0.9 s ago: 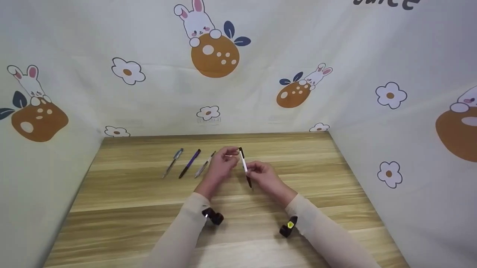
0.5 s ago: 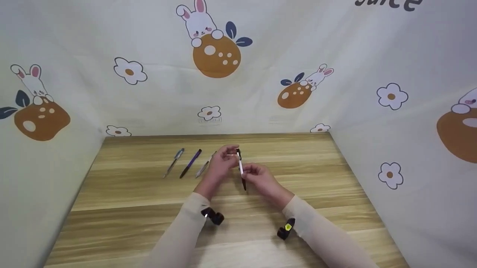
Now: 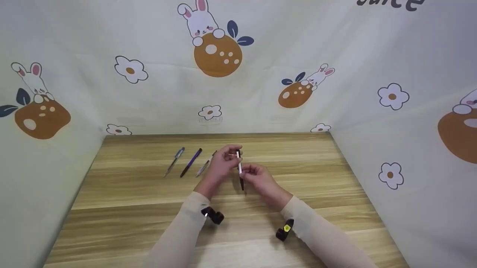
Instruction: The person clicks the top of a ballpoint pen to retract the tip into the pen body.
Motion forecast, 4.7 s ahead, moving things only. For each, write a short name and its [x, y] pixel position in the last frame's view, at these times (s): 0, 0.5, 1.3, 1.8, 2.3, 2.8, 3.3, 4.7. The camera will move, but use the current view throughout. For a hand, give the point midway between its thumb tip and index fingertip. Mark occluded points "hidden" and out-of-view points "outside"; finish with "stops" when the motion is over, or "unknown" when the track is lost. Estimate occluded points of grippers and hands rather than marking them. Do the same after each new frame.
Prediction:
black and white ballpoint pen: [240, 169] [240, 168] [241, 166] [241, 166] [245, 166] [249, 164] [258, 163] [261, 163]
left hand: [239, 156] [239, 155] [240, 152] [239, 152] [236, 153] [230, 154] [223, 154] [213, 154]
right hand: [237, 176] [237, 174] [237, 172] [239, 173] [242, 173] [247, 169] [255, 166] [257, 166]

